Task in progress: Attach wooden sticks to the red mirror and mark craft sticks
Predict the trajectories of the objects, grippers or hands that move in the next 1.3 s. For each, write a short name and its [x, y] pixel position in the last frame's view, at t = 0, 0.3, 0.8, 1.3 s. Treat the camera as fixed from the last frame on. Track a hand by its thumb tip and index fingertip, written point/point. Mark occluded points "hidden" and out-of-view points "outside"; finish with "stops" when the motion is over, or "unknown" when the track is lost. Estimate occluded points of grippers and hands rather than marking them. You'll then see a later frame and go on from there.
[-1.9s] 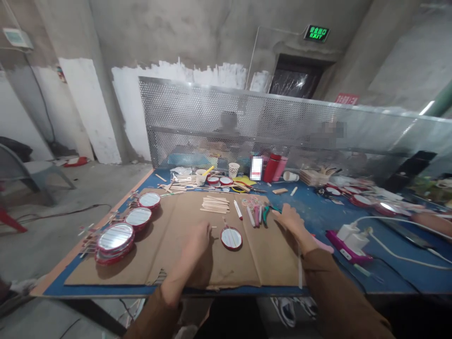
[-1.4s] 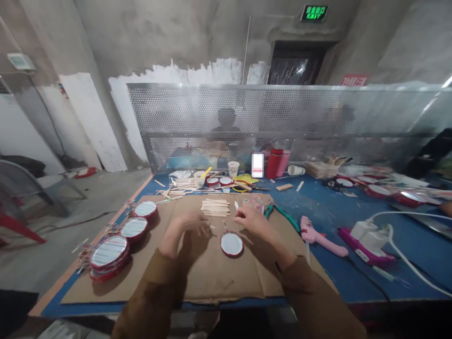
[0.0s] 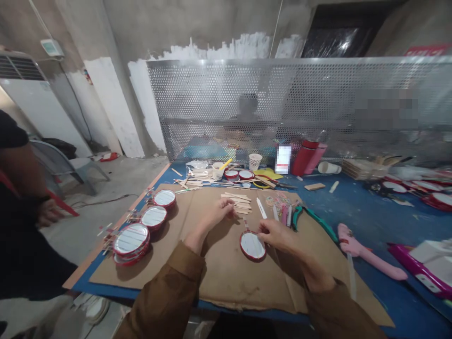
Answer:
short wooden stick piece: [234, 204] [240, 209] [242, 206] [246, 212]
left hand: [238, 205]/[235, 208] [240, 207]/[237, 211] [241, 205]/[237, 210] [243, 214]/[239, 218]
right hand: [262, 235]/[260, 237] [255, 215]/[254, 217] [246, 205]/[246, 206] [247, 208]/[249, 209]

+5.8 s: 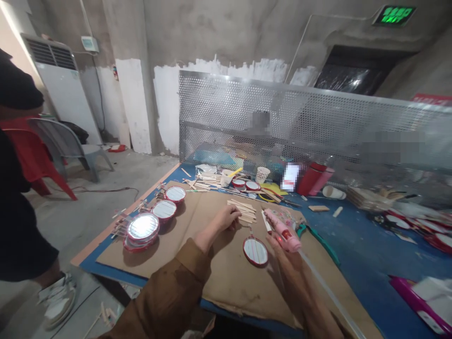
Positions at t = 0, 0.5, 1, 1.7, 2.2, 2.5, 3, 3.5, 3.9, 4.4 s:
red round mirror with stick handle: [255, 250] [255, 250] [255, 250] [255, 250] [253, 250] [254, 249] [259, 242] [255, 245] stops
pink hot glue gun: hidden [372, 266] [356, 268] [379, 285] stops

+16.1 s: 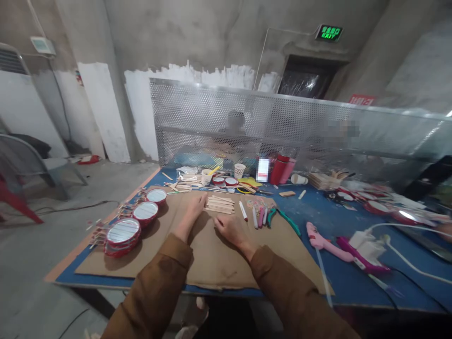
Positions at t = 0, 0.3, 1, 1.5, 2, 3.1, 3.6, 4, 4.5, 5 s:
long thin wooden stick: hidden hidden hidden [221, 192] [251, 196] [254, 186] [243, 185] [220, 178] hidden hidden
left hand: [205, 193]/[203, 205] [203, 199]/[200, 204] [201, 201]/[201, 198] [207, 207]/[211, 196] [205, 202]/[205, 194] [207, 194]/[204, 201] [225, 215]/[222, 217] [217, 201]/[218, 204] [218, 200]/[219, 205] unknown
right hand: [214, 219]/[218, 228] [219, 214]/[219, 214] [214, 208]/[215, 205] [228, 191]/[228, 190] [267, 180]/[267, 191] [260, 187]/[259, 183] [247, 190]/[245, 199] [226, 183]/[222, 180] [224, 183]/[222, 183] [221, 183]/[220, 184]

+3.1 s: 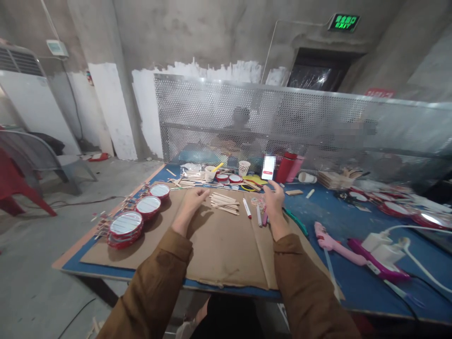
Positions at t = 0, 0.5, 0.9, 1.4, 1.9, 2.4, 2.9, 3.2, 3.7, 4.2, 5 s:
small red round mirror: hidden hidden hidden hidden [223, 176] [227, 217] [229, 224] stops
long thin wooden stick: [260, 184] [248, 182] [224, 175] hidden hidden hidden hidden hidden hidden hidden hidden
left hand: [210, 190]/[208, 198] [228, 211]/[225, 214] [221, 197]/[222, 201] [221, 197]/[223, 202] unknown
right hand: [266, 184]/[265, 181] [252, 187]/[250, 196] [230, 180]/[226, 178] [229, 180]/[227, 181] [226, 180]/[225, 181] [231, 215]/[232, 217] [269, 204]/[266, 206] [259, 210]/[260, 211] [259, 201]/[256, 203] unknown

